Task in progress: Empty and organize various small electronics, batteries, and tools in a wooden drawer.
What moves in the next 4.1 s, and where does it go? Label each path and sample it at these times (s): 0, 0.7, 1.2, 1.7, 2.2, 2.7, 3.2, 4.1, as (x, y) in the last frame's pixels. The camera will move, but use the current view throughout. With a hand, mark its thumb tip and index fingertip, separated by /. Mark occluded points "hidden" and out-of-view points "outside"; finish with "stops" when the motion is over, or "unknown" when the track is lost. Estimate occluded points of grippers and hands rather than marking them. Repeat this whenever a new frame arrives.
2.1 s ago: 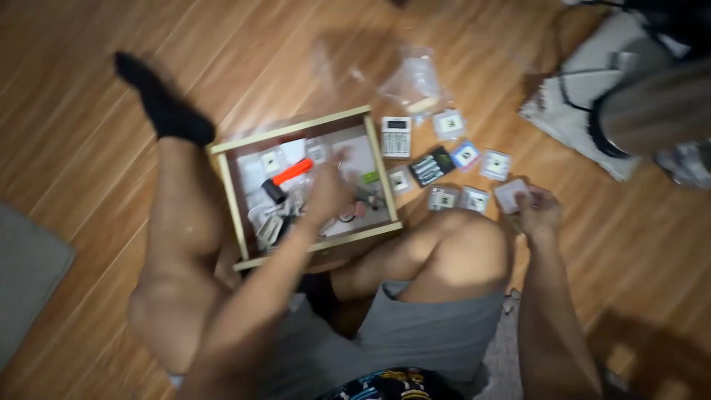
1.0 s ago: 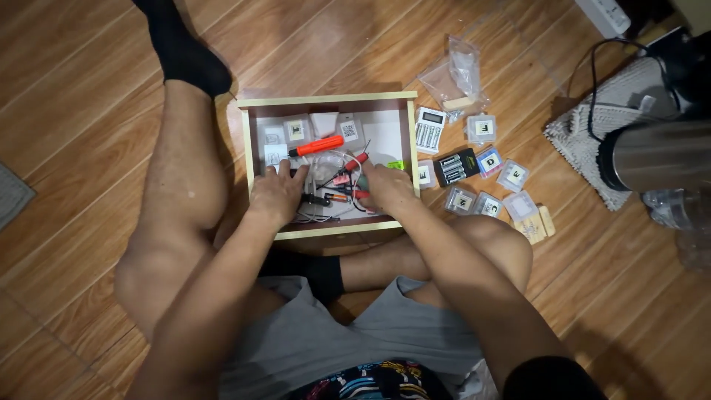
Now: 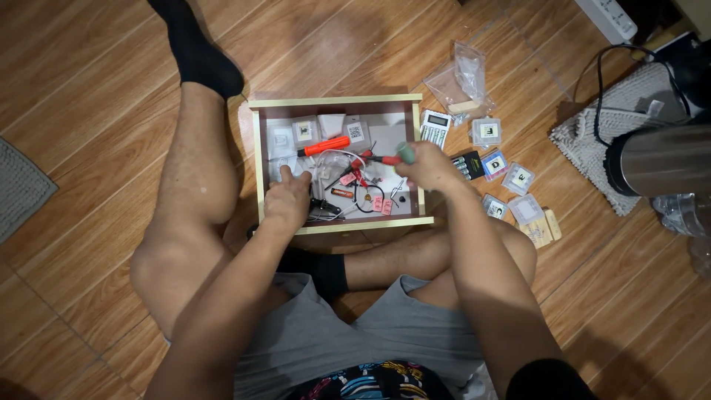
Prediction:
mint green handled tool: (407, 156) (531, 164) (511, 167) (517, 175) (522, 183) (488, 175) (489, 167) (494, 177)
small red screwdriver: (384, 160) (517, 134) (510, 142) (519, 157) (527, 170) (485, 161) stops
black cylindrical device: (324, 164) (381, 130) (625, 90) outside (605, 65) (468, 128) (456, 108) (456, 108)
white charger with cable: (328, 169) (376, 172) (588, 164) outside (601, 121) (465, 157) (450, 151) (450, 151)
clear square case with label: (304, 131) (304, 131) (304, 131) (304, 131) (304, 131) (304, 131) (305, 139) (306, 151)
left hand: (298, 196)/(304, 180) (374, 149)/(372, 114) (597, 127)/(603, 76) outside (606, 88)/(601, 54) (458, 133)/(453, 118) (295, 148)/(291, 132) (293, 164)/(297, 134)
right hand: (397, 170)/(400, 168) (528, 150)/(520, 152) (515, 155)/(503, 158) (518, 158)/(494, 151) (533, 170)/(517, 173) (497, 169)/(488, 173) (480, 152)/(489, 144) (337, 181)/(329, 140)

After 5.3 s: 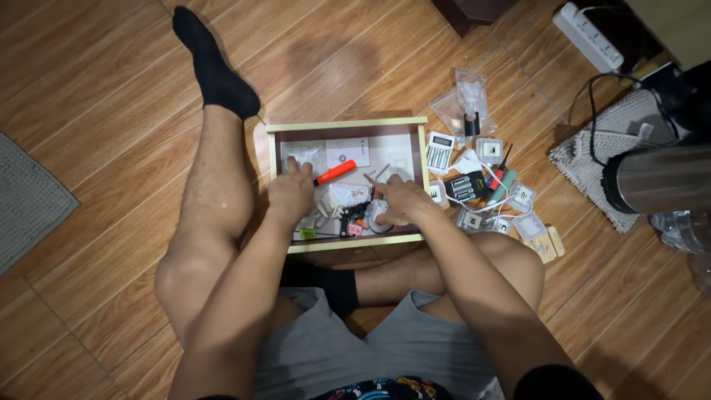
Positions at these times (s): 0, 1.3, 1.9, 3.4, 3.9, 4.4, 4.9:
wooden drawer: (348, 183) (348, 183) (348, 183) (308, 154) stops
orange screwdriver: (336, 171) (343, 138) (411, 188) hidden hidden (383, 207) (383, 207)
white triangular piece: hidden (412, 145) (447, 139) (441, 160) stops
clear case with QR label: (378, 213) hidden hidden hidden hidden hidden (406, 213)
bagged black cable loop: (376, 218) (376, 218) (376, 218) hidden hidden hidden (387, 171)
left hand: (303, 192)/(303, 171) (339, 172)/(334, 178) (396, 213)/(388, 206) (303, 198)/(303, 188) (301, 193)/(299, 173) (335, 208)/(330, 191) (405, 228)/(393, 208)
right hand: (381, 222)/(378, 195) (406, 153)/(412, 140) (436, 146)/(450, 135) (338, 194)/(321, 152) (343, 196)/(340, 173) (352, 172)/(352, 169) (392, 141)/(397, 141)

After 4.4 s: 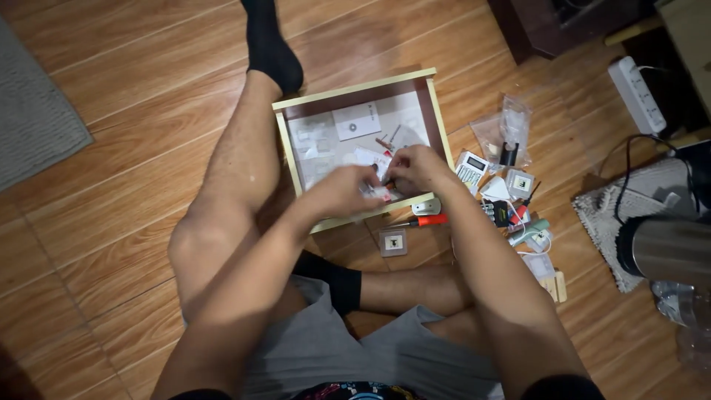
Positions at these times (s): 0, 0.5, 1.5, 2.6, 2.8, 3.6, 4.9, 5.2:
bagged black cable loop: hidden (437, 181) (457, 239) stops
black folding tool: (367, 189) (367, 189) (369, 174) (392, 201) (388, 208) (376, 229) stops
keys with green tag: (331, 210) (331, 210) (331, 210) (331, 210) (331, 210) hidden (374, 190) (379, 195)
keys with pink tags: (419, 192) (419, 192) (419, 192) (419, 192) (419, 192) (407, 176) (428, 181) (425, 214)
left hand: (378, 205)/(374, 186) (429, 241)/(420, 219) (355, 185)/(373, 170) (380, 227)/(389, 195) (391, 268)/(402, 243) (343, 181)/(354, 160) (367, 202)/(374, 181) (372, 248)/(378, 227)
right hand: (392, 173)/(393, 170) (449, 154)/(453, 156) (444, 224)/(448, 221) (456, 180)/(455, 186) (458, 178)/(456, 187) (406, 174)/(423, 156) (407, 170)/(407, 166) (409, 210)/(408, 204)

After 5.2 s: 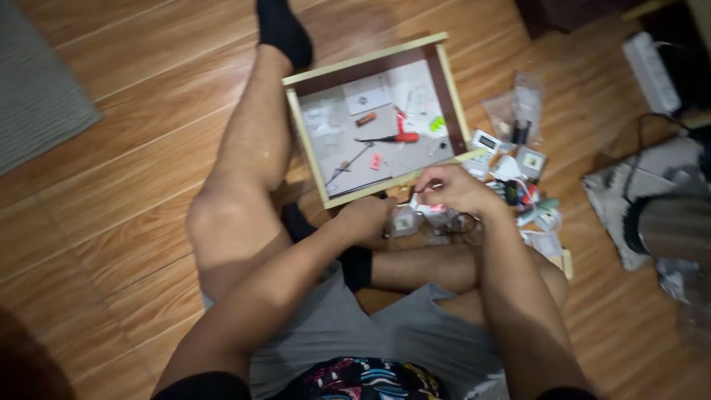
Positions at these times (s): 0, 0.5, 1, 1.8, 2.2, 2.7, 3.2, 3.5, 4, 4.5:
red-handled screwdriver: (401, 138) (401, 138) (401, 138) (401, 138) (396, 123) (379, 142) (382, 141) (384, 141) (441, 159) (437, 180)
keys with green tag: (388, 183) (395, 188) (400, 193) stops
keys with pink tags: (434, 204) (424, 209) (409, 187) stops
left hand: (382, 237)/(389, 216) (389, 207)/(399, 198) (400, 176)/(401, 156) (354, 150)/(363, 90) (351, 152)/(355, 112) (358, 157)/(360, 123) (350, 162)/(349, 135) (350, 155)/(349, 144) (368, 132)/(364, 127) (400, 212)/(403, 205)
right hand: (421, 200)/(420, 194) (413, 202)/(413, 197) (439, 158)/(444, 158) (425, 136)/(444, 90) (398, 148)/(405, 121) (374, 168)/(387, 156) (371, 174)/(377, 169) (384, 160)/(393, 158) (432, 177)/(423, 174) (427, 198)/(429, 182)

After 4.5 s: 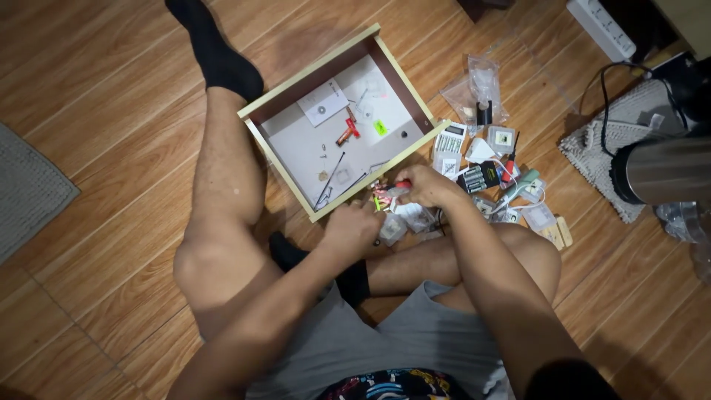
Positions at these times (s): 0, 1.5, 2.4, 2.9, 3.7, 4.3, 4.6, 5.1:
black zip tie: (330, 179) hidden (345, 173) (350, 141) (340, 125) stops
left hand: (371, 228)/(371, 220) (313, 177)/(312, 175) (321, 171)/(319, 166) (331, 175)/(332, 168) (361, 191)/(354, 188) (330, 168)/(324, 163) (311, 193)/(310, 188) (317, 189)/(321, 189)
right hand: (398, 205)/(397, 187) (364, 171)/(367, 160) (358, 163)/(363, 144) (365, 163)/(367, 155) (400, 143)/(392, 145) (383, 142)/(386, 141) (373, 155)/(380, 128) (357, 153)/(360, 141)

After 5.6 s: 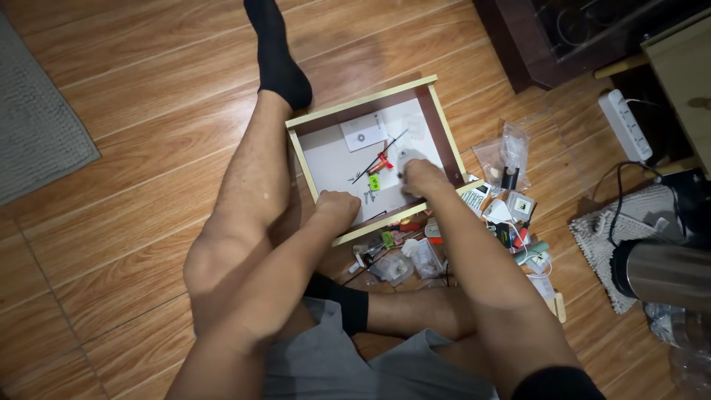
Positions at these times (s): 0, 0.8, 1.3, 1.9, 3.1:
white paper card: (363, 131) (373, 137) (381, 152) (385, 153) (404, 225)
black zip tie: (380, 156) (380, 156) (381, 166) (383, 179) hidden
left hand: (347, 211)/(349, 213) (382, 187)/(374, 147) (378, 186)/(376, 135) (386, 167)/(376, 158) (377, 178)/(374, 163)
right hand: (405, 192)/(406, 182) (400, 166)/(408, 137) (392, 185)/(396, 149) (394, 171)/(401, 166) (442, 197)/(448, 199)

